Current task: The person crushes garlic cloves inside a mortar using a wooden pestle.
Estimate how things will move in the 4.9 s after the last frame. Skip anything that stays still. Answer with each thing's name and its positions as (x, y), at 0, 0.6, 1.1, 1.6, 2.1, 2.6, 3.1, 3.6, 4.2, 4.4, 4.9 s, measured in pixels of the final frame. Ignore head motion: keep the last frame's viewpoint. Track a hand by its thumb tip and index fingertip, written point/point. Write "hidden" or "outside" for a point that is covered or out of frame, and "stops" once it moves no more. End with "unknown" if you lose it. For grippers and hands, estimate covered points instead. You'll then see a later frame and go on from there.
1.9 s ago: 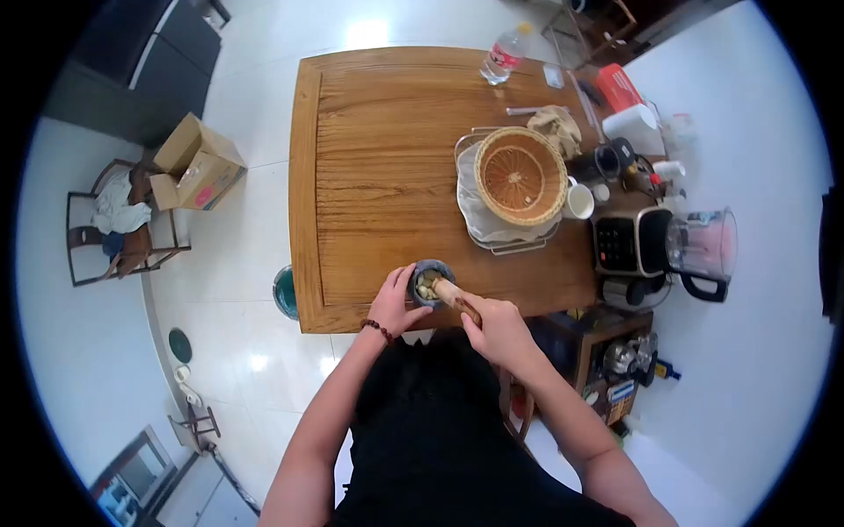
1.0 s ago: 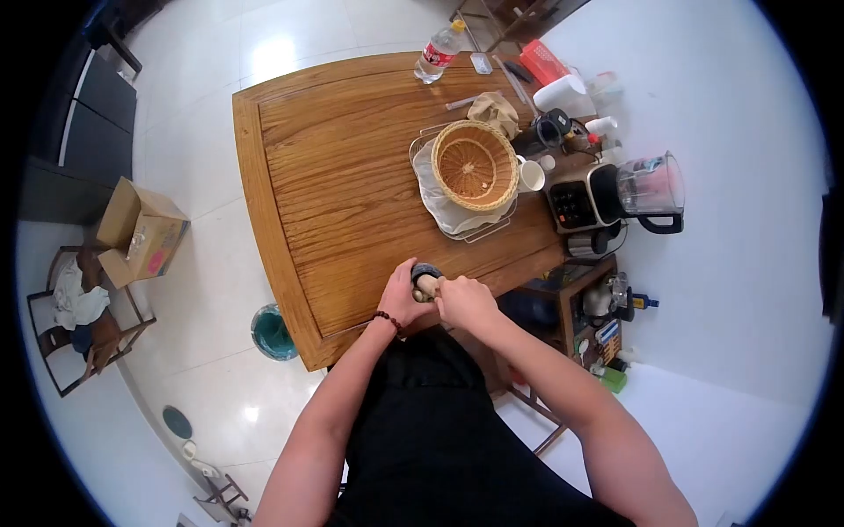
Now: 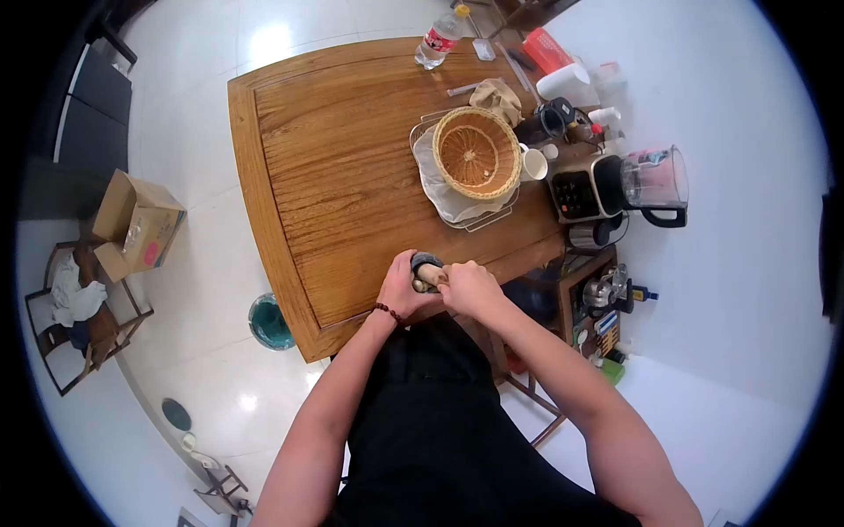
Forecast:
wooden pestle: (438, 277) (452, 288) (444, 282) (447, 283) (442, 287) (448, 272) (447, 267) (457, 307) (448, 294) stops
dark stone mortar: (426, 273) (427, 279) (430, 279) (429, 281) (428, 281) (431, 280) (427, 276) (438, 297) (439, 290) stops
left hand: (439, 294)/(414, 251) (413, 297)/(398, 268) (415, 300)/(399, 269) (416, 299)/(400, 269) (400, 294)/(386, 283) (435, 303)/(394, 275) (449, 293)/(422, 249) (451, 294)/(429, 265) (451, 285)/(428, 265) stops
right hand: (441, 287)/(448, 279) (457, 301)/(466, 294) (451, 299)/(456, 289) (459, 297)/(463, 292) (456, 299)/(461, 291) (453, 282)/(451, 269) (463, 259)/(473, 270) (469, 285)/(471, 296) (440, 272)/(451, 285) (442, 276)/(452, 287) (441, 282)/(452, 286)

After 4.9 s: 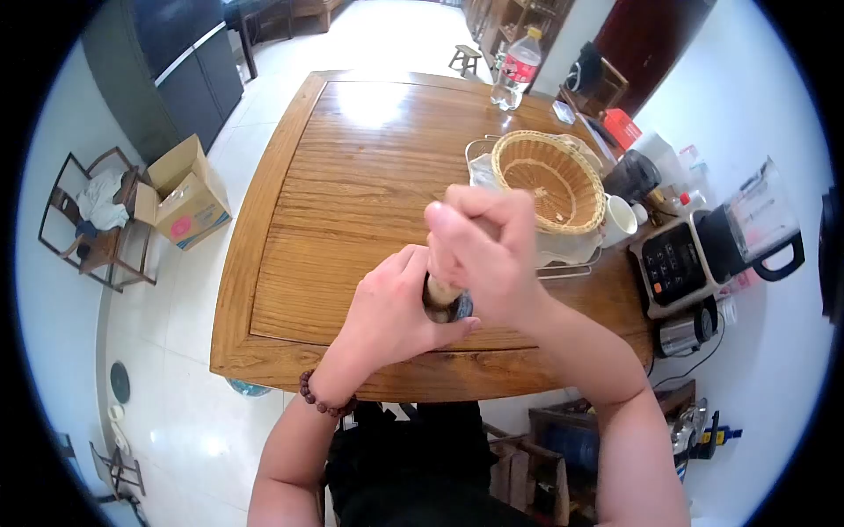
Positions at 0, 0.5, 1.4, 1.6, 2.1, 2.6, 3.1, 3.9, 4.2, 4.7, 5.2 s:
wooden pestle: (451, 271) (461, 267) (502, 275) (473, 293) (480, 283) (470, 278) (460, 279) (456, 276) (451, 278) (457, 270) (462, 266)
dark stone mortar: (444, 294) (443, 294) (448, 307) (446, 311) (445, 309) (443, 307) (446, 305) (443, 302) (441, 302) stops
left hand: (473, 325)/(445, 272) (472, 313)/(440, 260) (461, 354)/(435, 250) (457, 352)/(436, 255) (457, 349)/(431, 257) (458, 344)/(433, 254) (474, 327)/(444, 268) (471, 325)/(442, 261) stops
right hand: (443, 215)/(469, 257) (442, 196)/(462, 243) (525, 179)/(543, 250) (462, 206)/(494, 263) (455, 201)/(477, 254) (452, 188)/(475, 246) (449, 196)/(479, 247) (449, 193)/(478, 252) (434, 213)/(461, 255) (479, 184)/(506, 250) (497, 178)/(520, 246)

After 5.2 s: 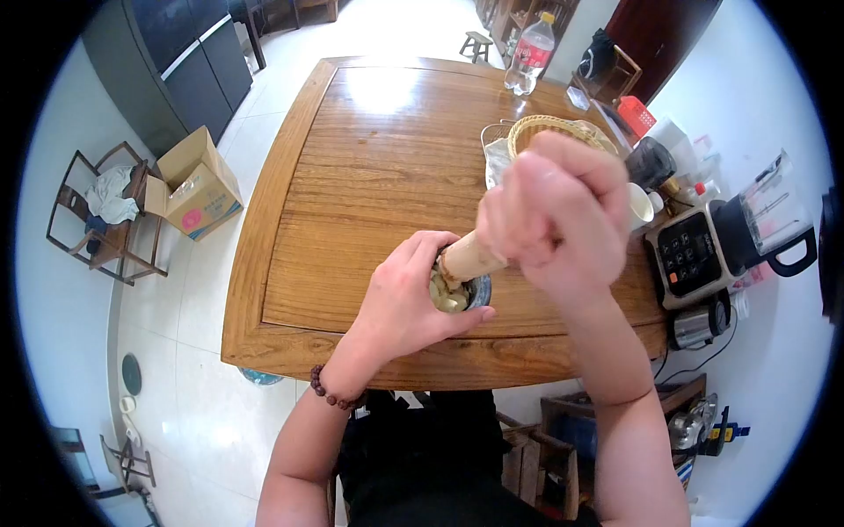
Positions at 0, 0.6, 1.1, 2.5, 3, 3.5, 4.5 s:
wooden pestle: (485, 248) (479, 242) (472, 254) (469, 276) (481, 255) (470, 268) (473, 260)
left hand: (488, 311)/(459, 246) (486, 309)/(458, 242) (486, 307)/(457, 242) (475, 339)/(446, 233) (491, 319)/(462, 243) (484, 313)/(458, 246) (482, 310)/(457, 247)
right hand: (523, 155)/(546, 227) (517, 150)/(541, 221) (497, 176)/(520, 241) (468, 198)/(496, 255) (497, 176)/(528, 239) (461, 200)/(488, 250) (485, 196)/(509, 249)

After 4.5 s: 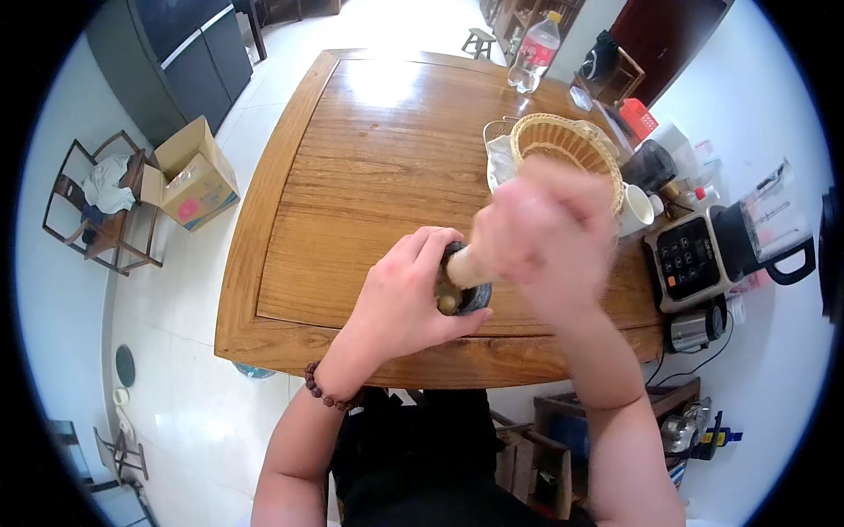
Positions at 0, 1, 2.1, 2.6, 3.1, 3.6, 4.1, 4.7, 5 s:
wooden pestle: (480, 258) (467, 263) (466, 271) (471, 260) (475, 259) (503, 255) (494, 260) (483, 262) (467, 269)
right hand: (495, 192)/(517, 248) (473, 203)/(494, 253) (452, 213)/(473, 256) (478, 188)/(497, 234) (480, 164)/(507, 223) (556, 169)/(570, 244) (527, 170)/(547, 239) (509, 197)/(530, 253) (457, 212)/(478, 255)

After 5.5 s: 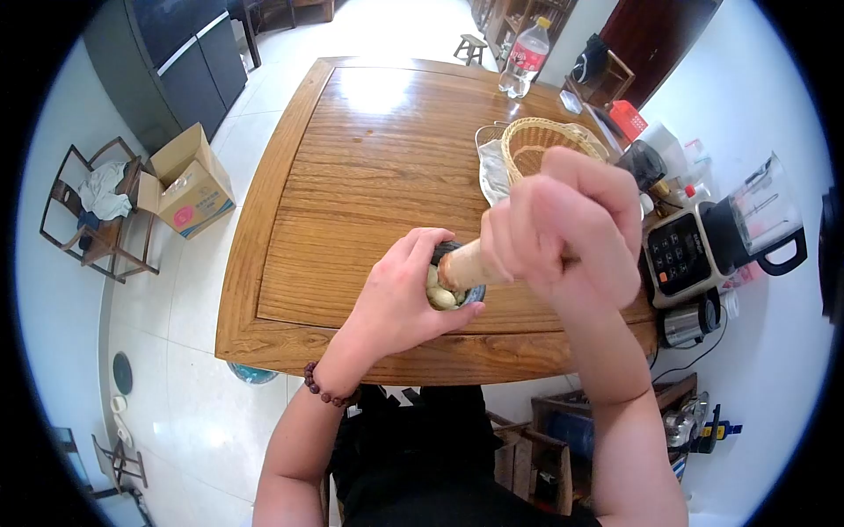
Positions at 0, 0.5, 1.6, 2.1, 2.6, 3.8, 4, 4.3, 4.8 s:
wooden pestle: (483, 260) (477, 255) (461, 260) (465, 251) (458, 252) (460, 256) (467, 236) (466, 250) (464, 246)
right hand: (533, 180)/(559, 247) (506, 176)/(532, 239) (459, 197)/(482, 244) (468, 189)/(492, 237) (469, 199)/(488, 246) (470, 204)/(491, 250) (512, 167)/(532, 226) (490, 190)/(513, 240) (488, 193)/(509, 240)

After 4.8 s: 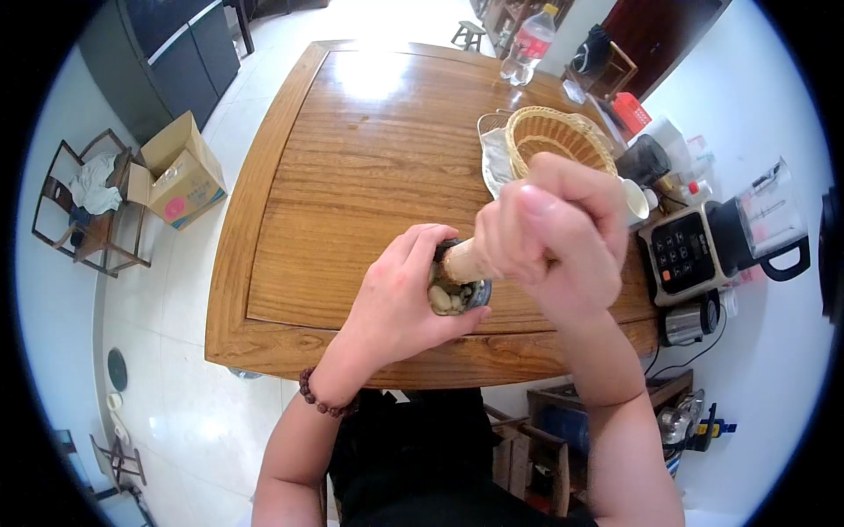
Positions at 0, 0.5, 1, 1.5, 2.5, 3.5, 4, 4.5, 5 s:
wooden pestle: (480, 256) (479, 263) (498, 261) (466, 268) (467, 269) (509, 265) (497, 267) (474, 266) (472, 264)
right hand: (510, 195)/(531, 249) (492, 197)/(517, 252) (576, 191)/(582, 258) (472, 209)/(491, 249) (463, 227)/(485, 265) (590, 187)/(597, 252) (534, 191)/(544, 250) (464, 213)/(488, 257) (478, 207)/(501, 252)

